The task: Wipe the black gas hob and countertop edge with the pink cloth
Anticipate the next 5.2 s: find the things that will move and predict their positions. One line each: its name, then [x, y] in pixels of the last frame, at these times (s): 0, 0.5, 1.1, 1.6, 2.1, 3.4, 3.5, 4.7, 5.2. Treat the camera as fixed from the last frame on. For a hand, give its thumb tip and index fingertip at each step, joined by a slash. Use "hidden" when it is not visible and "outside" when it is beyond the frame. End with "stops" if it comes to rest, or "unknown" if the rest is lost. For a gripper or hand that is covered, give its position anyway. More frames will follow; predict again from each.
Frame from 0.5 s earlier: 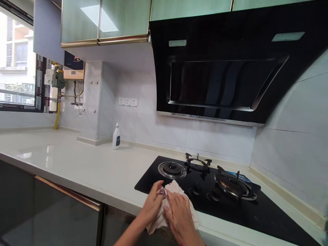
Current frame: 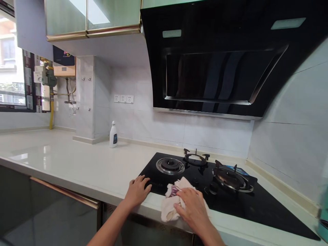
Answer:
pale pink cloth: [181, 199] [242, 212] [232, 197] [228, 192] [204, 177] [246, 214] [247, 213] [234, 196] [232, 195]
right hand: [176, 204]/[176, 196] [243, 215]/[239, 205] [230, 196]/[227, 187] [229, 192]/[224, 189] [203, 176]/[203, 173] [242, 207]/[247, 215] [240, 197]/[244, 202] [197, 172]/[199, 169] [228, 191]/[230, 190]

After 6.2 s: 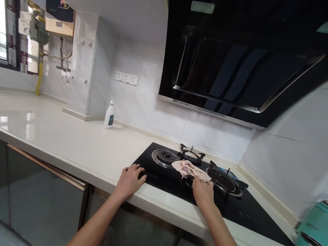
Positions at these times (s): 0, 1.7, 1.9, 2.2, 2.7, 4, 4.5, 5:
pale pink cloth: [191, 171] hidden [240, 225] [204, 214] [174, 170] [220, 217] [255, 227] [168, 193]

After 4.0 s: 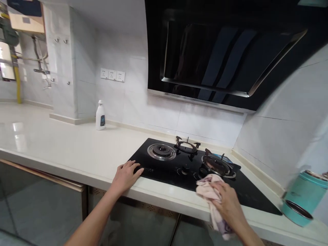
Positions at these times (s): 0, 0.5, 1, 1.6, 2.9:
pale pink cloth: [214, 198] [246, 203] [164, 184] [144, 177] [138, 177]
left hand: [141, 169]/[140, 166] [143, 169]/[141, 166] [143, 165]/[142, 164] [137, 164]/[137, 158] [130, 163]/[131, 157]
right hand: [212, 196]/[210, 185] [240, 206]/[238, 202] [156, 185]/[157, 177] [139, 172]/[142, 159] [136, 178]/[133, 167]

